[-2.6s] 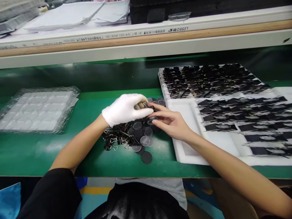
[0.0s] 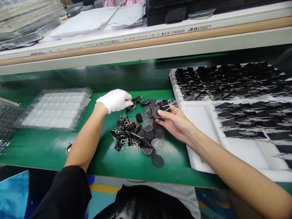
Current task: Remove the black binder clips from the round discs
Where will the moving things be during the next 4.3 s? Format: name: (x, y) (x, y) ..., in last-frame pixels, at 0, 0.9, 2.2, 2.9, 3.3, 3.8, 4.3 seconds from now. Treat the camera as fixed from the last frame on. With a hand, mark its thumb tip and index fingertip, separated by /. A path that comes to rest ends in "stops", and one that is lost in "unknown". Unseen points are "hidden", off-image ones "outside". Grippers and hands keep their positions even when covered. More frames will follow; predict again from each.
stack of round black discs: (157, 112) (157, 111) (164, 110) (163, 111) (162, 111) (162, 111) (237, 129)
black binder clip: (165, 106) (163, 112) (176, 112) (171, 113) (169, 112) (170, 113) (251, 129)
black binder clip: (130, 106) (152, 108) (156, 111) (157, 111) (158, 111) (157, 112) (225, 129)
left hand: (133, 104)/(127, 108) (152, 113)/(133, 112) (160, 96)/(152, 114) (157, 103)/(154, 105) (158, 105)/(154, 107) (159, 106)/(155, 107) (157, 104)/(157, 96)
right hand: (156, 111)/(160, 107) (154, 123)/(158, 111) (165, 116)/(172, 102) (162, 116)/(161, 107) (162, 114)/(160, 108) (163, 115)/(161, 108) (249, 133)/(242, 128)

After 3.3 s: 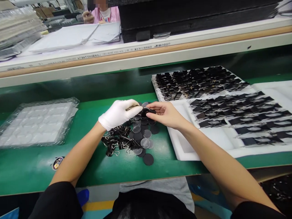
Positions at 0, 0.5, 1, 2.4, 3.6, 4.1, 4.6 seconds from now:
stack of round black discs: (146, 113) (146, 113) (203, 120) (224, 128) hidden hidden hidden
black binder clip: (152, 113) (152, 113) (211, 118) (234, 129) hidden hidden hidden
black binder clip: (141, 113) (139, 114) (194, 121) (210, 129) hidden hidden hidden
round black and gold component: (58, 163) (58, 163) hidden hidden (67, 149) (127, 92) (142, 109)
round black disc: hidden hidden hidden hidden (148, 118) (152, 108) (145, 111)
left hand: (141, 107)/(139, 110) (142, 108)/(140, 110) (140, 107)/(141, 99) (138, 110)/(139, 101) (77, 144)/(77, 143) (127, 85)/(132, 89) (145, 106)/(147, 101)
right hand: (146, 115)/(144, 110) (146, 116)/(145, 110) (211, 122)/(206, 119) (231, 130)/(228, 126) (150, 120)/(145, 119) (154, 106)/(149, 106) (152, 116)/(146, 112)

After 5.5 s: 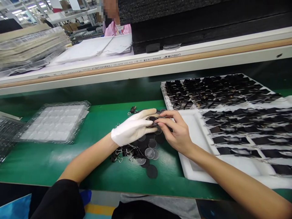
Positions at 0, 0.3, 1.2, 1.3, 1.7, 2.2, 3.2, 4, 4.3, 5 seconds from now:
round black and gold component: (153, 122) (155, 124) (154, 124) (154, 123) (154, 125) (153, 128) (164, 118) (166, 116) (165, 123) (160, 124)
round black disc: (154, 121) (156, 124) (154, 124) (154, 123) (154, 125) (153, 128) (164, 118) (166, 116) (165, 123) (160, 124)
black binder clip: (133, 109) (133, 109) (132, 112) (131, 113) (143, 109) (148, 121) (150, 117) (162, 110) (166, 115) (167, 120)
black binder clip: hidden hidden hidden hidden hidden hidden hidden (134, 128) (136, 125) (153, 122)
left hand: (155, 121)/(160, 110) (161, 127)/(164, 114) (134, 110)/(131, 112) (133, 111)/(130, 113) (141, 106)/(139, 114) (148, 120)/(139, 118) (147, 124)/(133, 125) (140, 110)/(134, 117) (139, 123)/(128, 127) (151, 119)/(144, 125)
right hand: (160, 122)/(156, 122) (160, 121)/(166, 117) (154, 122)/(154, 120) (154, 122)/(154, 120) (155, 123)/(153, 119) (153, 131)/(152, 127) (163, 118)/(162, 116) (167, 117)/(166, 109) (163, 121)/(166, 114) (159, 125)/(170, 118)

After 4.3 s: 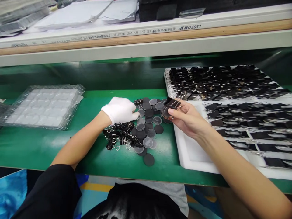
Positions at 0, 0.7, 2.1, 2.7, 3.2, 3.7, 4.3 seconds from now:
round black and gold component: (168, 113) (163, 113) (166, 111) (161, 109) (161, 110) (160, 109) (165, 110)
round black disc: (168, 113) (163, 113) (166, 111) (161, 109) (161, 110) (160, 109) (165, 110)
black binder clip: (173, 103) (173, 109) (177, 112) (170, 111) (169, 111) (169, 110) (175, 110)
black binder clip: (135, 114) (155, 110) (156, 109) (155, 107) (154, 108) (154, 107) (159, 110)
left hand: (138, 112)/(126, 115) (153, 108)/(144, 113) (157, 101)/(157, 109) (152, 107)/(153, 103) (150, 108)/(151, 104) (152, 107)/(152, 104) (156, 106)/(154, 101)
right hand: (167, 110)/(170, 103) (162, 114)/(173, 108) (164, 114)/(176, 109) (158, 114)/(160, 106) (159, 116)/(160, 107) (159, 116)/(160, 107) (165, 113)/(164, 109)

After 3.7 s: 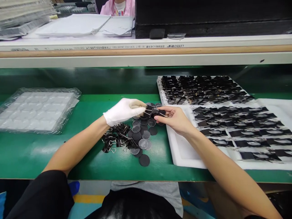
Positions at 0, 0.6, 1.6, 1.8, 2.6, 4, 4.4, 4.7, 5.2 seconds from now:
round black and gold component: (154, 112) (159, 113) (223, 150) hidden hidden hidden hidden hidden hidden
round black disc: (154, 112) (159, 113) (223, 150) (224, 152) hidden hidden hidden hidden hidden
black binder clip: (162, 113) (166, 113) (234, 151) (236, 153) hidden hidden hidden hidden hidden
black binder clip: (149, 111) (153, 113) (210, 149) (212, 151) hidden hidden hidden hidden hidden
round black and gold component: hidden hidden hidden hidden (55, 152) (136, 100) (144, 108) (144, 113) (156, 105)
round black disc: hidden hidden hidden hidden (152, 113) (156, 104) (147, 111) (145, 114) (155, 105)
left hand: (147, 110)/(146, 108) (151, 109)/(149, 105) (149, 110)/(149, 106) (141, 110)/(141, 103) (73, 144)/(69, 139) (139, 99)/(140, 93) (143, 110)/(148, 103) (146, 121)/(151, 102) (130, 95)/(127, 94)
right hand: (154, 118)/(154, 111) (158, 115)/(158, 112) (227, 151)/(221, 149) (222, 153)/(226, 147) (151, 122)/(148, 117) (156, 104)/(153, 105) (150, 111)/(147, 107) (148, 113)/(146, 107) (156, 103)/(157, 103)

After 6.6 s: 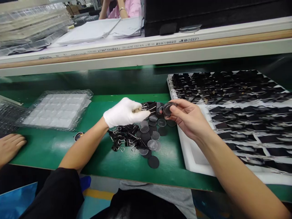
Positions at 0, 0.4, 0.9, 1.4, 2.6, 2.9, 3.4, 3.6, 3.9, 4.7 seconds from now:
round black and gold component: (169, 109) (169, 110) (173, 106) (164, 108) (169, 110) (164, 108) (131, 105) (130, 105) (127, 104) (125, 104)
round black disc: (169, 109) (169, 110) (173, 106) (164, 108) (169, 110) (164, 108) (131, 105) (130, 105) (127, 104) (125, 104)
black binder clip: (152, 108) (162, 111) (171, 113) (164, 118) (177, 110) (169, 113) (135, 102) (134, 103) (131, 102) (129, 102)
black binder clip: hidden hidden (142, 107) (143, 97) (162, 110) (126, 101) (120, 104) stops
left hand: (149, 114)/(132, 116) (157, 118)/(141, 121) (145, 104)/(138, 103) (144, 97)/(139, 101) (153, 112)/(148, 114) (129, 99)/(123, 106) (124, 83)/(122, 89) (123, 93)/(124, 87) stops
right hand: (167, 109)/(166, 105) (167, 108)/(166, 105) (171, 100)/(173, 103) (164, 109)/(162, 105) (166, 109)/(166, 105) (159, 106)/(159, 103) (133, 110)/(130, 103) (131, 109)/(128, 102) (128, 108)/(126, 102) (125, 107)/(123, 102)

